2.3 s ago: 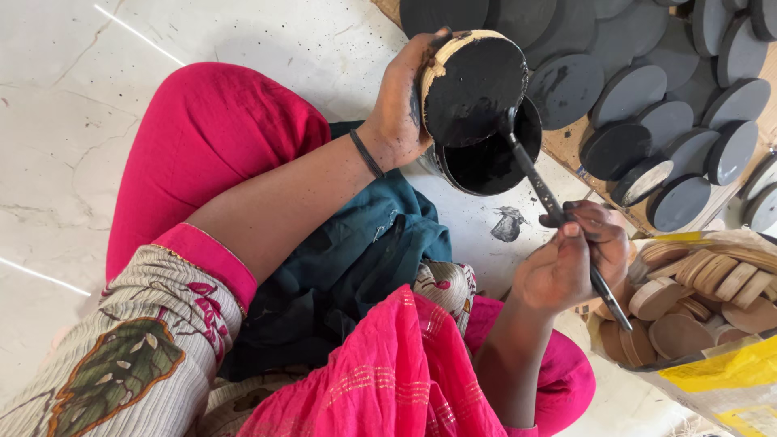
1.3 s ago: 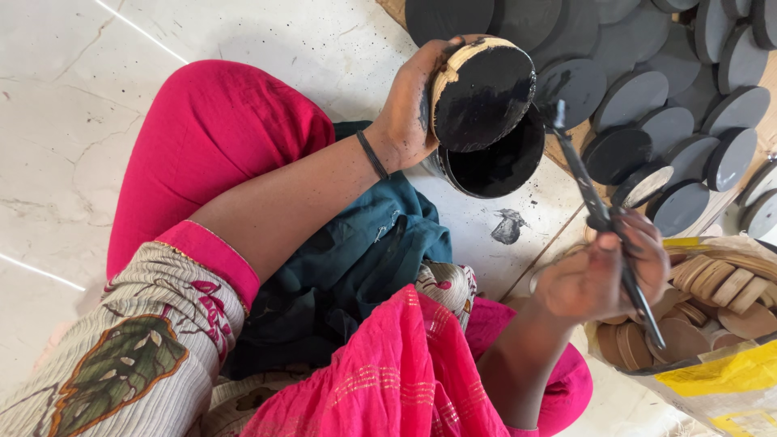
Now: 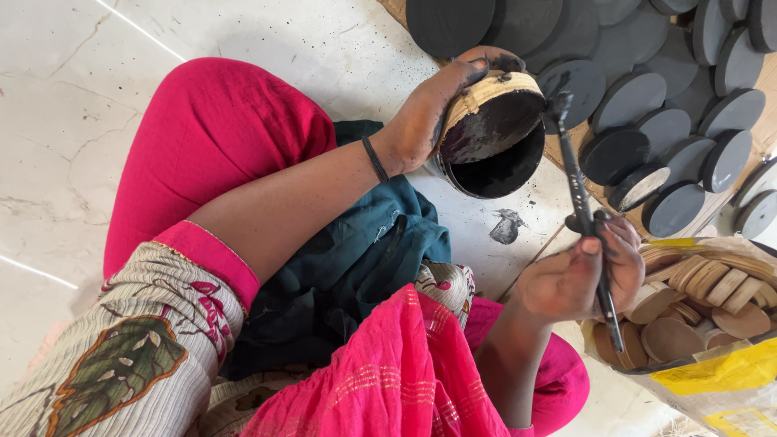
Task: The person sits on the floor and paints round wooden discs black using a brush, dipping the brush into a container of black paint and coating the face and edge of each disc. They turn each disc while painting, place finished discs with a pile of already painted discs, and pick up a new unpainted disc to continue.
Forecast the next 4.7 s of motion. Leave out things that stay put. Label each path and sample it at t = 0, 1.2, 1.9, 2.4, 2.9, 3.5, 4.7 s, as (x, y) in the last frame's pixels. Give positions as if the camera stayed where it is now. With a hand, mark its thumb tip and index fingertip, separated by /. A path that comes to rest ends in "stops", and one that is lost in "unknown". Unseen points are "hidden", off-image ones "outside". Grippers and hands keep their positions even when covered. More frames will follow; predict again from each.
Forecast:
round wooden disc: (490, 118) (492, 112) (493, 105) (491, 102) (491, 100) (488, 99) (491, 108)
black paintbrush: (586, 221) (534, 214) (521, 234) (515, 227) (538, 236) (560, 245) (527, 245)
left hand: (475, 64)/(514, 63) (476, 61)/(516, 59) (469, 53)/(511, 49) (464, 49)/(510, 51) (462, 45)/(511, 43) (457, 45)/(505, 44) (472, 56)/(512, 53)
right hand: (598, 244)/(605, 232) (532, 246)/(548, 231) (514, 250)/(532, 240) (499, 244)/(525, 236) (524, 265)/(550, 249) (550, 274)/(569, 254) (513, 260)/(538, 250)

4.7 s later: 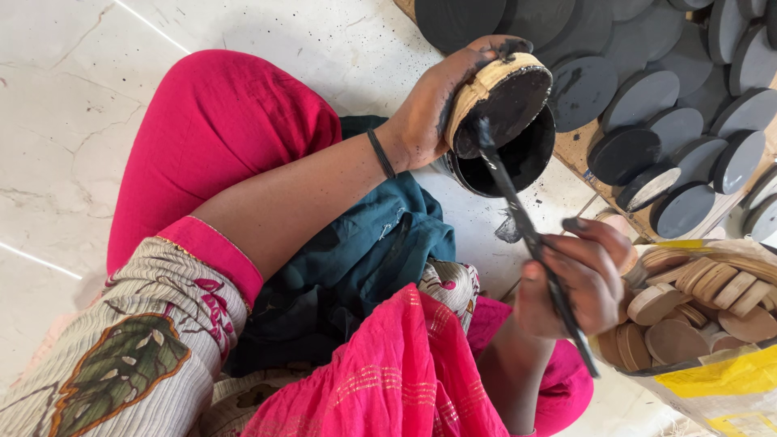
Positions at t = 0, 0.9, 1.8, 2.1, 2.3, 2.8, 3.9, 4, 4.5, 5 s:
black paintbrush: (534, 245) (542, 251) (585, 261) (536, 232) (583, 239) (572, 228) (585, 237) (571, 213) (548, 201) (512, 217)
left hand: (481, 52)/(522, 48) (481, 52)/(522, 48) (458, 42)/(504, 40) (455, 40)/(502, 44) (459, 43)/(509, 49) (465, 46)/(510, 50) (475, 44)/(519, 52) (481, 48)/(521, 55) (485, 53)/(523, 62) (478, 45)/(518, 57)
right hand: (519, 260)/(545, 250) (527, 267)/(547, 257) (571, 245)/(585, 243) (522, 244)/(544, 235) (564, 246)/(588, 238) (555, 262)/(580, 247) (583, 255)/(597, 247) (562, 239)/(584, 228) (533, 235)/(555, 216) (499, 246)/(520, 231)

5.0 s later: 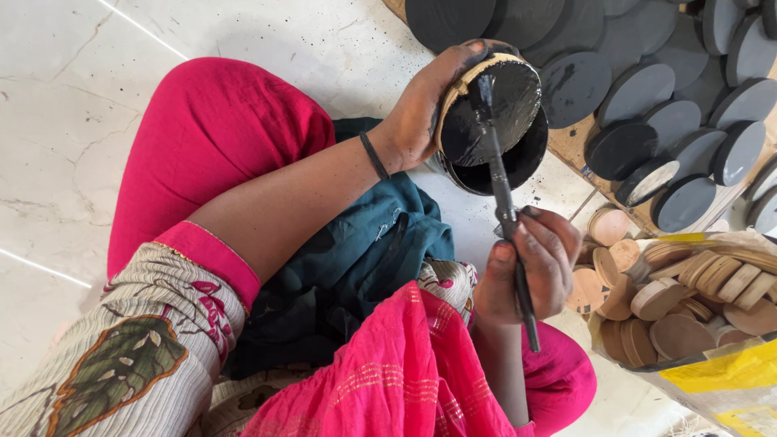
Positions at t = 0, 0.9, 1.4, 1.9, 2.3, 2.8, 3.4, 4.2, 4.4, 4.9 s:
round wooden disc: (488, 109) (491, 111) (489, 110) (490, 110) (485, 113) (478, 107) (488, 108) (493, 88) (506, 68) (536, 45)
black paintbrush: (509, 215) (541, 264) (580, 268) (591, 255) (609, 228) (597, 230) (557, 200) (590, 189) (575, 176) (506, 142)
left hand: (470, 44)/(512, 55) (474, 46)/(514, 53) (469, 46)/(512, 54) (472, 44)/(514, 53) (470, 47)/(513, 57) (456, 35)/(506, 41) (467, 63)/(482, 9) (521, 162)/outside (531, 146)/outside (547, 105)/outside
right hand: (496, 244)/(518, 229) (534, 273)/(551, 271) (592, 277)/(604, 278) (595, 267)/(610, 269) (628, 252)/(631, 246) (606, 228)/(608, 229) (566, 187)/(557, 187) (617, 157)/(613, 159) (609, 138)/(593, 141) (492, 113)/(503, 109)

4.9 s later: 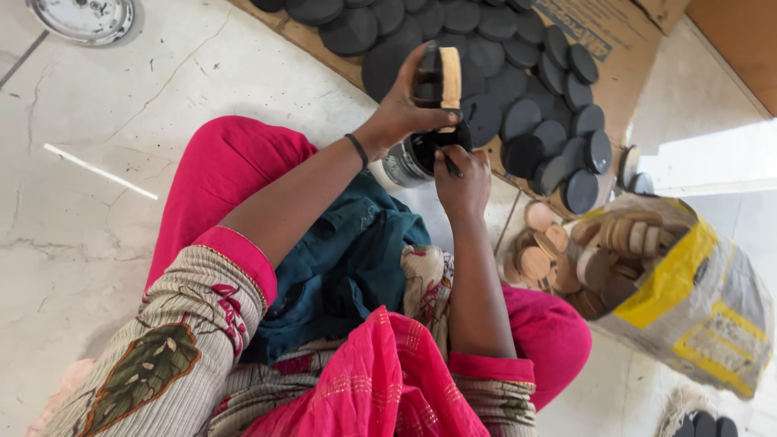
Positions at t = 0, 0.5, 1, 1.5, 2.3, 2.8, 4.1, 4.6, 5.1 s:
round wooden disc: (449, 87) (439, 95) (439, 121) (433, 124) (443, 135) (454, 142) (449, 139) stops
black paintbrush: (448, 161) (456, 181) (467, 200) (520, 211) (525, 221) (535, 222) (515, 192) (491, 196) (500, 202)
left hand: (466, 117)/(442, 25) (435, 103)/(435, 61) (423, 119)/(425, 86) (409, 97)/(435, 92) (411, 99)/(447, 103) (432, 106)/(465, 118) (429, 100)/(464, 122) (421, 100)/(456, 122) (417, 99)/(452, 119)
right hand: (433, 143)/(439, 140) (442, 177)/(445, 173) (455, 196)/(463, 186) (533, 211)/(537, 209) (552, 238)/(545, 229) (565, 229)/(561, 226) (541, 215)/(539, 207) (511, 213)/(512, 204) (514, 213)/(518, 204)

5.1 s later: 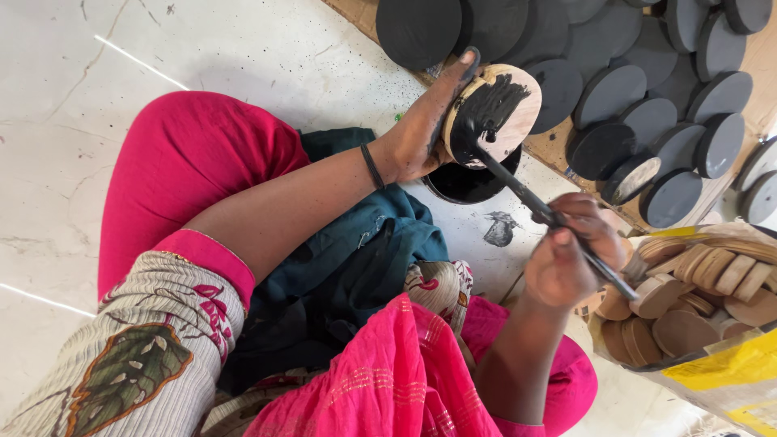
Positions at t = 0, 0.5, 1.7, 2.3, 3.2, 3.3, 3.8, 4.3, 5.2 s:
black paintbrush: (546, 215) (584, 227) (579, 202) (560, 194) (569, 208) (572, 231) (582, 206) (574, 217) (583, 204)
left hand: (457, 62)/(508, 81) (458, 63)/(510, 89) (469, 71)/(513, 74) (470, 73)/(522, 86) (450, 59)/(511, 81) (448, 60)/(504, 77) (451, 59)/(507, 80) (450, 62)/(504, 81) (446, 66)/(498, 88)
right hand: (562, 235)/(571, 221) (603, 239)/(606, 231) (605, 240)/(608, 220) (594, 238)/(592, 221) (600, 239)/(603, 222) (601, 249)/(600, 238) (600, 238)/(606, 219) (599, 251)/(597, 232) (609, 243)/(613, 230)

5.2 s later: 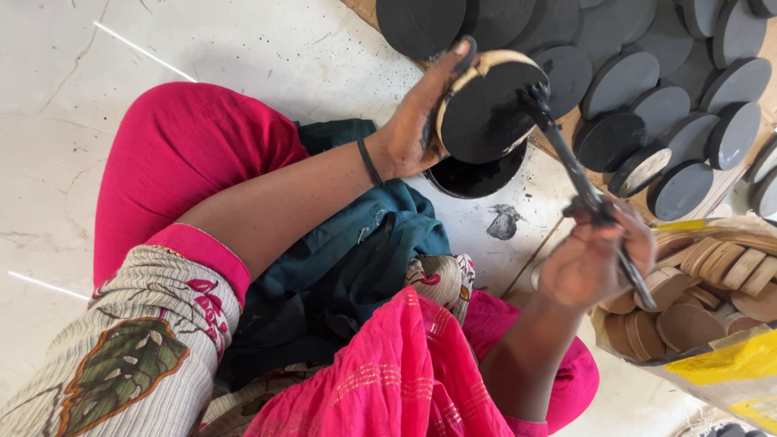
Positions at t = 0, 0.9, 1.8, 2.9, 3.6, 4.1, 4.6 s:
round wooden disc: (492, 107) (491, 99) (496, 113) (498, 120) (498, 123) (495, 98) (502, 140)
black paintbrush: (589, 197) (571, 220) (599, 209) (573, 206) (606, 222) (483, 191) (468, 203)
left hand: (449, 54)/(503, 76) (435, 48)/(489, 65) (463, 58)/(512, 88) (470, 65)/(511, 91) (479, 91)/(512, 61) (469, 78)/(500, 29) (495, 147)/(515, 55)
right hand: (615, 237)/(619, 224) (605, 243)/(605, 234) (626, 245)/(627, 230) (587, 239)/(597, 226) (638, 269)/(635, 250) (476, 185)/(481, 175) (452, 184)/(454, 175)

